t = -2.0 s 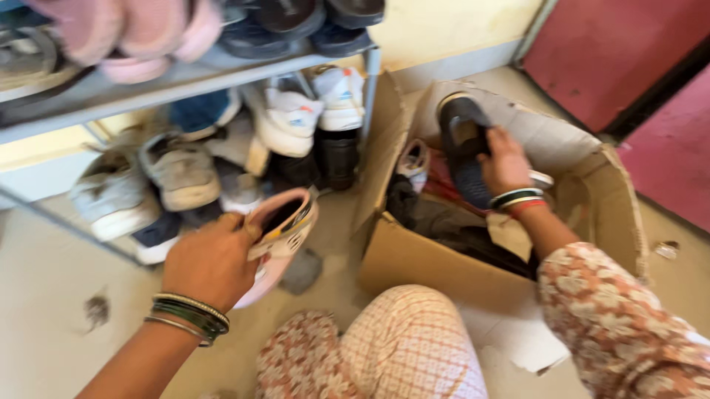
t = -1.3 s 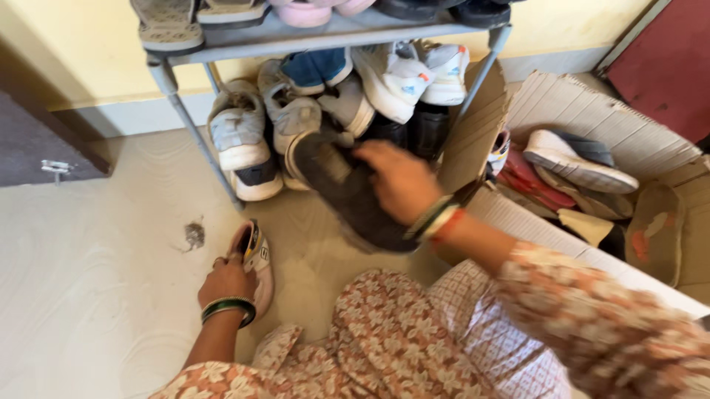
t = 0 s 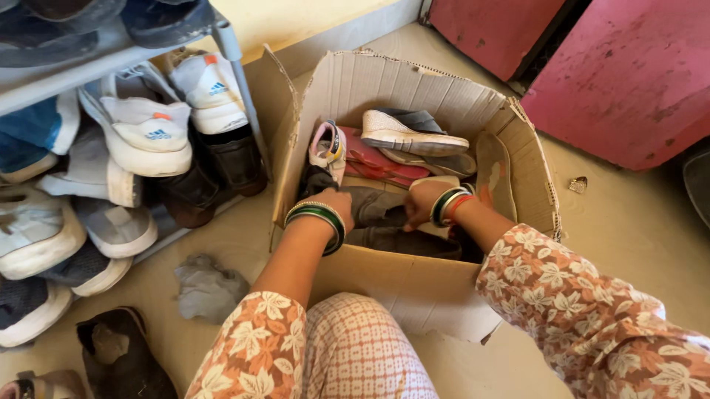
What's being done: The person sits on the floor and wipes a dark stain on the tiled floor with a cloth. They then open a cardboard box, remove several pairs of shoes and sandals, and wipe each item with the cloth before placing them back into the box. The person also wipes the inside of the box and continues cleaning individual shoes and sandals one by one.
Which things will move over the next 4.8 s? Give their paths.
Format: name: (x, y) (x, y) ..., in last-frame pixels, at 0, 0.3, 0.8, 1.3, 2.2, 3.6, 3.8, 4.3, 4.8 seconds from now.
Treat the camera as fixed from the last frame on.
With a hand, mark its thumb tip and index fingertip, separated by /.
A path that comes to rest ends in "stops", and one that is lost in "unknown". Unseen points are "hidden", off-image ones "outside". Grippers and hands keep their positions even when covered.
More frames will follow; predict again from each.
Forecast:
pair of grey ankle boots: (388, 222) (383, 220) (401, 201) (417, 159) outside outside stops
beige insole: (440, 185) (440, 185) (463, 156) (490, 124) (135, 154) (136, 329) stops
wedge sandal with grey straps: (413, 133) (413, 133) (413, 133) (413, 133) (413, 133) (413, 133) (413, 133) (401, 132) (362, 205)
left hand: (346, 214)/(346, 204) (344, 223)/(346, 216) (356, 186)/(346, 153) (362, 185)/(335, 136) (34, 363)/(12, 269) (288, 218)/(290, 203) (337, 208)/(344, 194) (359, 238)/(349, 197) (363, 258)/(359, 205)
right hand: (412, 229)/(417, 216) (396, 240)/(395, 220) (434, 193)/(432, 176) (453, 169)/(465, 157) (104, 280)/(98, 269) (360, 178)/(352, 165) (421, 170)/(418, 154) (427, 138)/(435, 116) (389, 196)/(384, 190)

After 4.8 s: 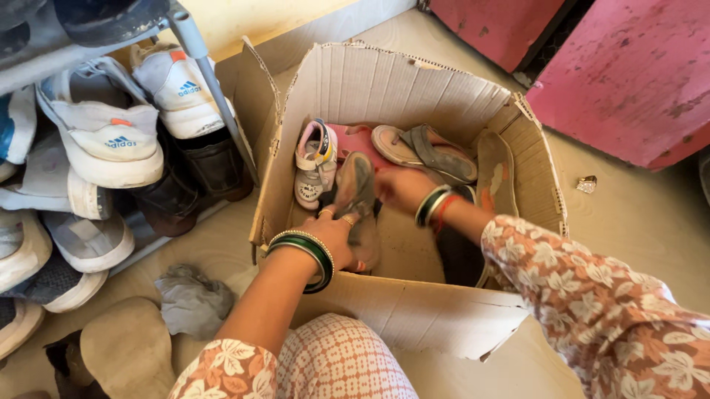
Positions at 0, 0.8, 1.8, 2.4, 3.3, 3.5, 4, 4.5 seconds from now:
wedge sandal with grey straps: (357, 211) (359, 208) (290, 102) (13, 262) (89, 394) outside (92, 391) (92, 391)
wedge sandal with grey straps: (424, 153) (402, 160) outside outside outside outside hidden hidden
black sandal and worn orange-patched insole: (486, 205) (486, 205) (486, 205) (486, 205) (486, 205) (486, 205) (486, 205) (474, 227)
left hand: (359, 268)/(354, 210) (368, 264)/(351, 239) (354, 211)/(297, 147) (39, 389)/outside outside (102, 360)/(109, 363) (354, 246)/(353, 196) (356, 250)/(352, 218)
right hand: (387, 199)/(381, 193) (360, 195)/(384, 171) (333, 85)/(342, 87) (65, 239)/(61, 229) (165, 397)/(116, 392) (268, 276)/(223, 260) (475, 193)/(468, 159) (459, 216)/(451, 189)

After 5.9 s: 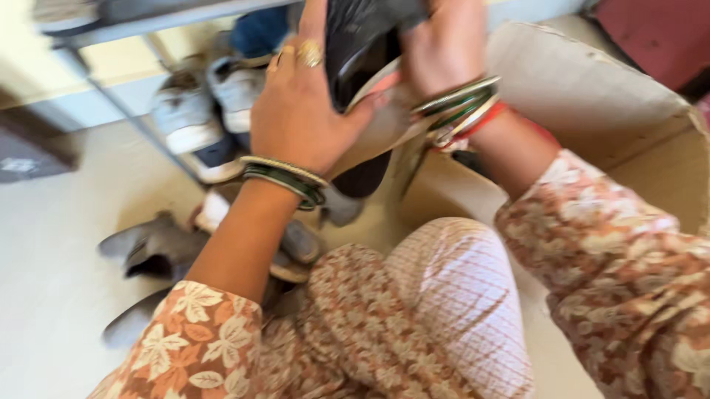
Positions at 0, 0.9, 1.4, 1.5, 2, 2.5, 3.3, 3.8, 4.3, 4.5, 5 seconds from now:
black sandal and worn orange-patched insole: (372, 78) (191, 269) (216, 262) stops
pink and white sneaker: (459, 125) (459, 125) (459, 125) (456, 127) (486, 105) (475, 132) (506, 84) (294, 101) (190, 213) (200, 221) (196, 234)
pair of red flip-flops: (506, 139) (506, 139) (506, 139) (506, 139) (506, 139) (498, 135) (574, 121) (430, 95) (286, 190) (287, 194) (289, 213)
left hand: (381, 98)/outside (305, 203)/(279, 141) (473, 189)/(467, 187) (474, 190)/(469, 183) (490, 171)/(473, 117) (467, 155)/(456, 162) (493, 117)/(477, 118) (279, 113)/(259, 96) (217, 228)/(211, 200) (243, 256)/(229, 225) (408, 172)/(424, 144)
right hand: (407, 11)/(417, 1) (437, 99)/(420, 78) (483, 155)/(478, 138) (478, 147)/(477, 139) (497, 145)/(493, 138) (513, 159)/(521, 137) (574, 93)/(567, 84) (452, 99)/(449, 74) (308, 238)/(289, 220) (317, 242)/(302, 230) (492, 165)/(484, 150)

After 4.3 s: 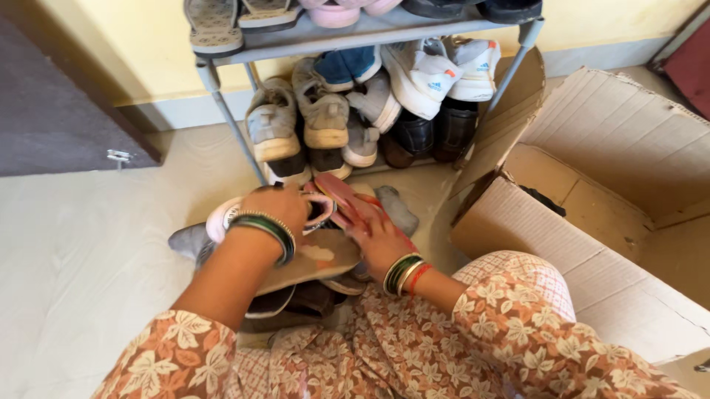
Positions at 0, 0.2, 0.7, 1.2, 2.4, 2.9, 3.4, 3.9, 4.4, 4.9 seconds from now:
cardboard box: (593, 211) (593, 211) (593, 211) (593, 211) (593, 211) (634, 218) (693, 173) (631, 196) (655, 154) (678, 159)
pink and white sneaker: (266, 216) (277, 222) (293, 232) stops
pair of red flip-flops: (349, 205) (353, 208) (359, 226) stops
black socks: (544, 201) (544, 201) (544, 201) (533, 210) (419, 233) (489, 209) stops
left hand: (298, 233)/(295, 207) (318, 262)/(306, 232) (479, 204)/(497, 179) (508, 240)/(510, 239) (387, 269)/(377, 264) (507, 196)/(454, 188) (505, 204)/(502, 169) (464, 221)/(459, 190) (515, 191)/(485, 180) (486, 194)/(476, 171)
right hand: (367, 253)/(351, 233) (377, 258)/(363, 245) (555, 204)/(546, 188) (527, 246)/(509, 218) (427, 233)/(418, 201) (530, 258)/(525, 240) (566, 258)/(589, 205) outside outside outside

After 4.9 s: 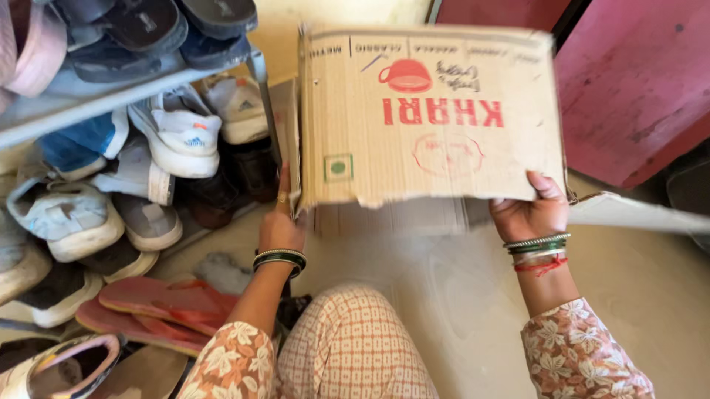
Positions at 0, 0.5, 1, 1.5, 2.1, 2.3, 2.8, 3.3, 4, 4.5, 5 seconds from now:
cardboard box: (427, 127) (424, 180) (422, 187) (437, 148) (431, 115) (408, 167) (458, 65) (437, 115) (418, 121) (455, 71) (413, 66)
grey cloth: (224, 272) (224, 272) (224, 272) (224, 272) (224, 272) (224, 272) (224, 272) (224, 272) (400, 234) (504, 211) (412, 152)
left hand: (299, 210)/(283, 189) (292, 243)/(299, 232) (301, 246)/(300, 236) (321, 247)/(316, 236) (307, 215)/(268, 184) (299, 245)/(285, 227) (320, 126)/(308, 132) (308, 119)/(303, 110) (296, 118)/(277, 97) (349, 42)/(362, 57) (340, 52)/(350, 63)
right hand: (529, 170)/(517, 141) (506, 248)/(496, 212) (512, 246)/(499, 208) (527, 224)/(507, 189) (543, 176)/(526, 129) (502, 217)/(487, 187) (551, 55)/(511, 68) (275, 317)/(254, 292) (252, 287)/(240, 270) (487, 221)/(514, 210) (416, 184)/(413, 165)

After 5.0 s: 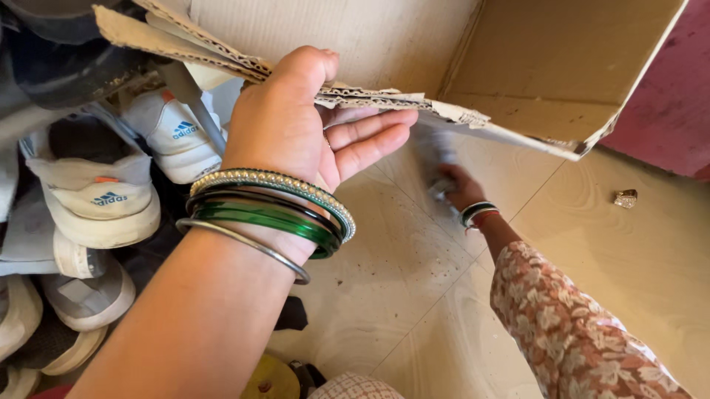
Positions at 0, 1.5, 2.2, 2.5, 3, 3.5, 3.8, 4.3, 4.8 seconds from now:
cardboard box: (444, 55) (378, 69) (418, 117) (437, 152) (432, 173) (407, 182) (411, 189) (418, 190) (416, 156)
grey cloth: (440, 161) hidden (428, 370) (444, 371) stops
left hand: (324, 55)/(345, 69) (302, 55)/(319, 81) (287, 115)/(300, 143) (303, 121)/(309, 154) (310, 181)/(319, 206) (282, 202)/(290, 223) (293, 167)/(282, 210) (334, 236)/(307, 184) (389, 242)/(371, 196)
right hand: (447, 198)/(441, 174) (286, 248)/(271, 236) (487, 393)/(451, 380) (561, 328)/(563, 297) (539, 220)/(546, 160) (537, 102)/(574, 80) (544, 119)/(573, 101) (607, 185)/(641, 176) (539, 207)/(553, 172)

